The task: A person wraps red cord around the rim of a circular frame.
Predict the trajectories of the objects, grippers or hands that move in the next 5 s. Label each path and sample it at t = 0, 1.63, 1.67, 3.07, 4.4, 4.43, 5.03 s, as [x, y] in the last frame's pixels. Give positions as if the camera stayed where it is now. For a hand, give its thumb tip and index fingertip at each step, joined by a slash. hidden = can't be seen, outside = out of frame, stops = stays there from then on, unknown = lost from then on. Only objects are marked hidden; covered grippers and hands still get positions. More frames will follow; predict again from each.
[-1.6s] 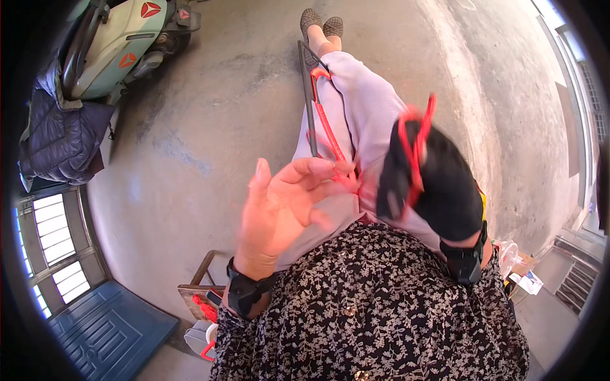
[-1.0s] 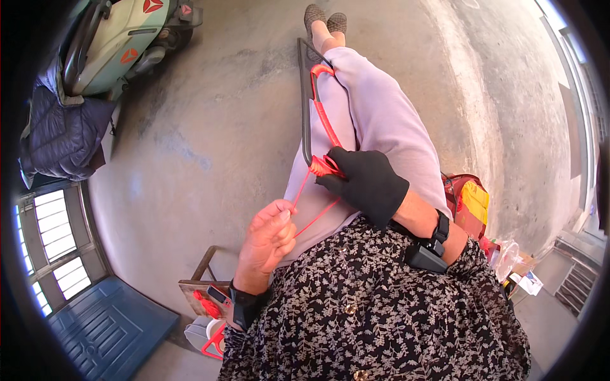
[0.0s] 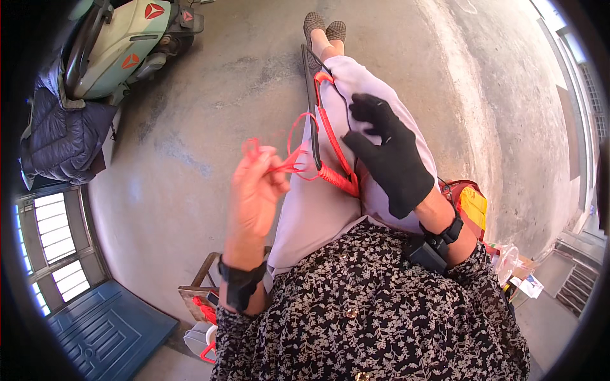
red cord: [291, 160] [359, 127] [364, 126] [337, 150] [317, 168] [312, 170] [348, 143]
left hand: [263, 153]/[271, 149] [267, 161]/[305, 154] [256, 166]/[304, 162] [322, 166]/[326, 153] [334, 182]/[319, 170] [330, 181]/[318, 169] [310, 164]/[309, 155]
right hand: [343, 136]/[353, 102] [367, 136]/[366, 132] [383, 123]/[378, 126] [346, 161]/[341, 136] [353, 165]/[354, 174] [355, 152]/[354, 160] [357, 137]/[356, 140]

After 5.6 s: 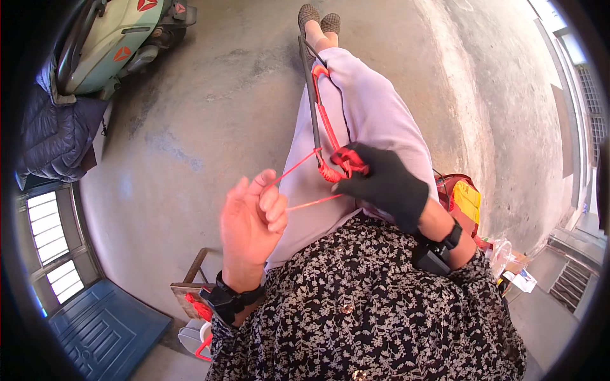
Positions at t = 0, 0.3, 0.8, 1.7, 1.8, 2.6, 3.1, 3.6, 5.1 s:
red cord: [297, 173] [297, 200] [334, 141] [219, 159] [275, 135] [317, 146] [368, 184] [301, 188] [304, 191]
left hand: [240, 177]/[268, 174] [277, 220]/[285, 223] [293, 154]/[301, 137] [158, 206]/[174, 201] [244, 171]/[243, 160] [311, 167]/[314, 161] [275, 139]/[328, 126] [270, 184]/[291, 182] [265, 212]/[274, 221]
right hand: [339, 178]/[338, 159] [319, 187]/[331, 176] [350, 146]/[342, 116] [316, 142]/[309, 150] [357, 117]/[344, 133] [338, 152]/[338, 150] [406, 156]/[389, 152] [327, 189]/[333, 178] [359, 198]/[355, 189]

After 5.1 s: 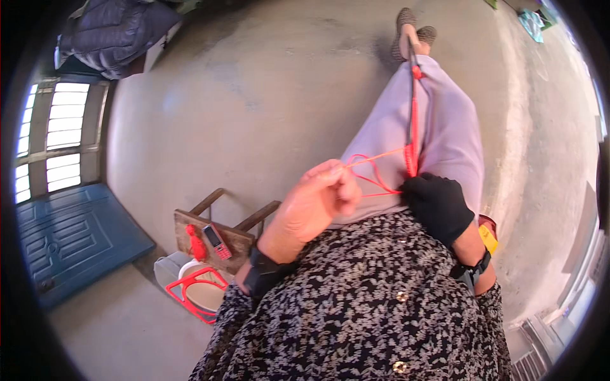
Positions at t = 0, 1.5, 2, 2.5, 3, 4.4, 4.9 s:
red cord: [372, 167] [361, 137] [412, 140] [411, 132] [394, 128] [398, 119] [388, 128]
left hand: [335, 168]/[340, 180] [304, 107]/[315, 110] [390, 150]/[386, 137] [370, 150]/[369, 144] [314, 149]/[313, 146] [388, 134]/[391, 122] [388, 153]/[382, 153]
right hand: [410, 195]/[410, 186] [415, 138]/[431, 97] [445, 140]/[437, 142] [452, 130]/[447, 125] [473, 140]/[474, 132] [413, 155]/[411, 148] [404, 147]/[406, 137]

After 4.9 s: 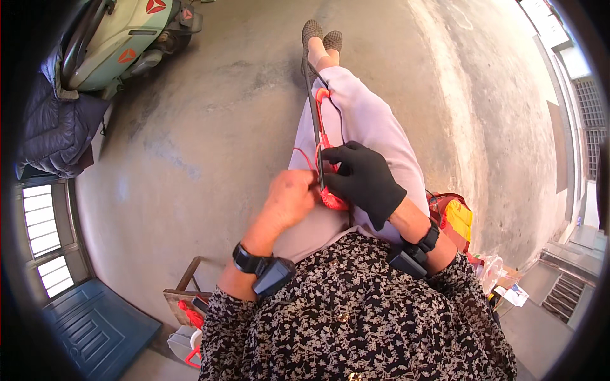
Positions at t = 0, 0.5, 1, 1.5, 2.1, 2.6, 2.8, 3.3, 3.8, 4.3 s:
red cord: [310, 160] [370, 170] [311, 227] [295, 216] [300, 216] [295, 218] [304, 216] [314, 225] [292, 223] [292, 192]
dark metal hanger-shaped frame, partly wrapped in red: [321, 130] [321, 130] [321, 130] [321, 130] [321, 130] [321, 130] [321, 130] [321, 130] [318, 136] [312, 138]
left hand: [319, 184]/[315, 185] [298, 177]/[338, 161] [248, 193]/[273, 190] [264, 209]/[273, 205] [266, 203]/[275, 208] [262, 206]/[270, 211] [275, 214]/[286, 223] [250, 206]/[256, 211] [268, 239]/[274, 245] [286, 182]/[302, 186]
right hand: [330, 175]/[329, 163] [405, 174]/[396, 170] [381, 218]/[372, 210] [355, 180]/[351, 176] [460, 214]/[464, 210] [430, 190]/[429, 177] [338, 261]/[320, 229] [403, 238]/[395, 230] [323, 213]/[331, 200] [319, 218]/[329, 207]

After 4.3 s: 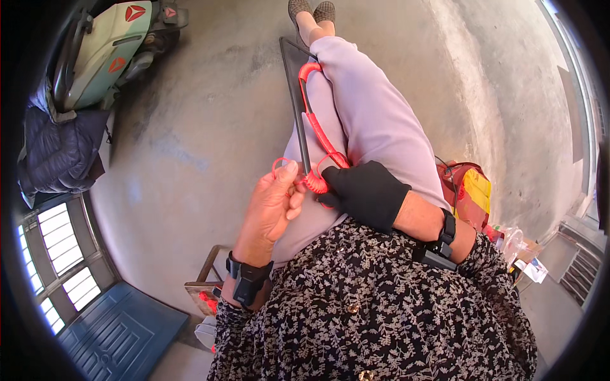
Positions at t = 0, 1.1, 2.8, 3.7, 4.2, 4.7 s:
red cord: [295, 173] [323, 141] [330, 134] [323, 210] [300, 208] [331, 140]
left hand: [287, 163]/[305, 165] [321, 156]/[324, 145] [324, 173]/[314, 160] [236, 146]/[281, 132] [268, 232]/[278, 233] [301, 154]/[309, 136]
right hand: [327, 198]/[336, 185] [336, 158]/[337, 152] [380, 142]/[375, 142] [399, 274]/[381, 261] [333, 191]/[338, 176] [345, 154]/[346, 152]

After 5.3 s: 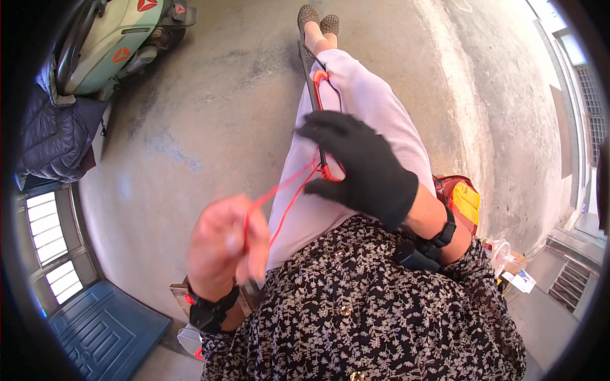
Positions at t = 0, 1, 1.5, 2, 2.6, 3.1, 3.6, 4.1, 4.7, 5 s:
red cord: [281, 195] [307, 142] [315, 149] [337, 125] [295, 192] [316, 148] [299, 156] [285, 158] [332, 152] [322, 150]
left hand: [229, 229]/[250, 238] [299, 164]/[302, 169] [310, 169]/[312, 171] [285, 150]/[286, 140] [252, 193]/[276, 191] [263, 158]/[278, 141] [269, 158]/[274, 163] [208, 165]/[223, 170] [319, 186]/[313, 189] [315, 176]/[311, 178]
right hand: [318, 156]/[320, 124] [357, 141]/[355, 134] [335, 154]/[332, 158] [368, 123]/[360, 128] [321, 197]/[329, 184] [350, 153]/[351, 150] [347, 140]/[341, 127] [340, 143]/[333, 150] [359, 144]/[353, 145] [333, 163]/[328, 155]

